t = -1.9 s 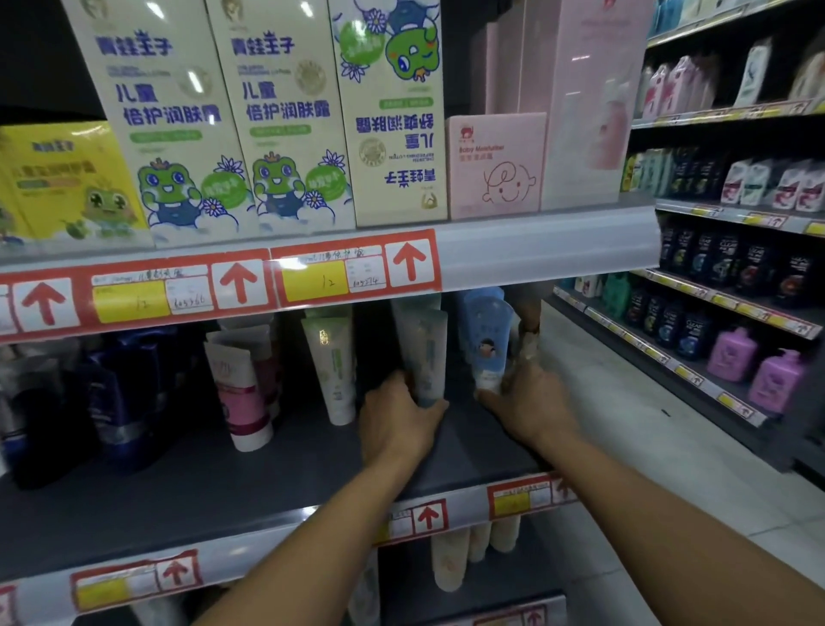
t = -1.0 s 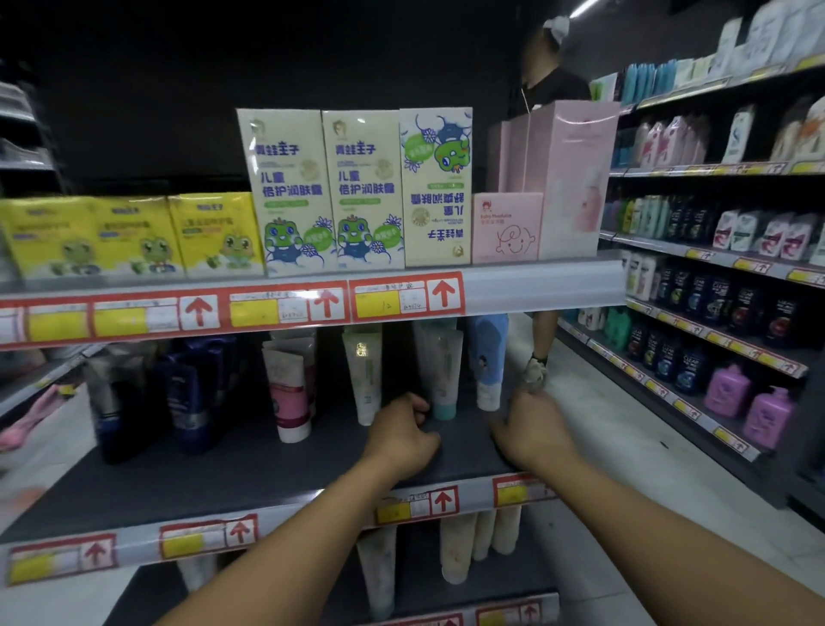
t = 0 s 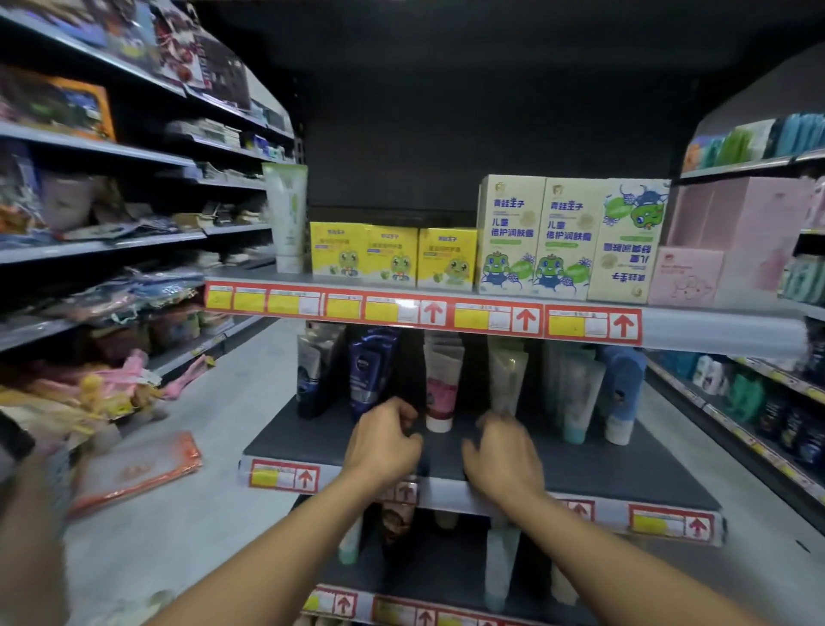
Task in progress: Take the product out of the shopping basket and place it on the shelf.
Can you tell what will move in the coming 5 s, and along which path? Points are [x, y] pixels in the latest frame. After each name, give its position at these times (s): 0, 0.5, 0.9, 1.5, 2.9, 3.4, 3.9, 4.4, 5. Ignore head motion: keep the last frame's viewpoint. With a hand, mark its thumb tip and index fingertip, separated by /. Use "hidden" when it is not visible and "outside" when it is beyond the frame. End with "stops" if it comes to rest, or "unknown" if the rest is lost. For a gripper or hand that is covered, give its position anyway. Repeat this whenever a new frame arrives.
left hand: [415, 434]/[415, 415] [315, 422]/[313, 404] [311, 410]/[285, 390] [319, 408]/[300, 394] [325, 404]/[281, 378] [313, 402]/[308, 385] [412, 426]/[416, 409] [447, 425]/[415, 396] [454, 421]/[425, 404]
right hand: [466, 438]/[478, 427] [358, 432]/[380, 414] [347, 425]/[387, 402] [345, 414]/[368, 408] [350, 420]/[375, 405] [386, 405]/[393, 398] [478, 420]/[482, 420] [502, 421]/[527, 414] [494, 423]/[515, 422]

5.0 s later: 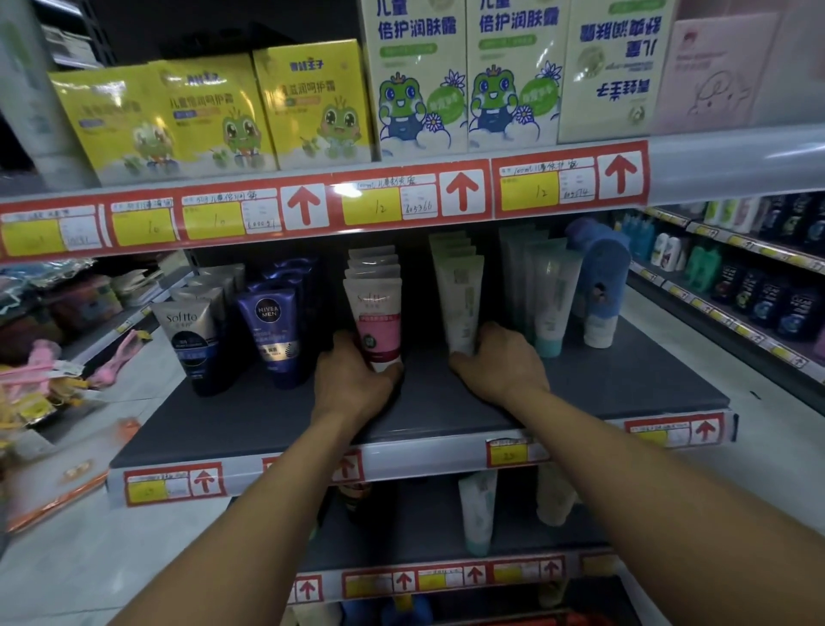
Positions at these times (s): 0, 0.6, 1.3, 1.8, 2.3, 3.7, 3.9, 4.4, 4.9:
left hand: [403, 360]/[364, 345] [402, 356]/[366, 344] [402, 353]/[364, 348] [392, 362]/[369, 348] [505, 392]/[501, 369] [565, 342]/[529, 326] [569, 343]/[532, 327] [565, 340]/[530, 325] [562, 338]/[526, 324]
right hand: [453, 352]/[479, 345] [453, 353]/[479, 346] [453, 354]/[479, 347] [462, 368]/[489, 340] [543, 373]/[532, 351] [586, 338]/[607, 325] [580, 339]/[613, 322] [593, 340]/[625, 321] [598, 337]/[628, 320]

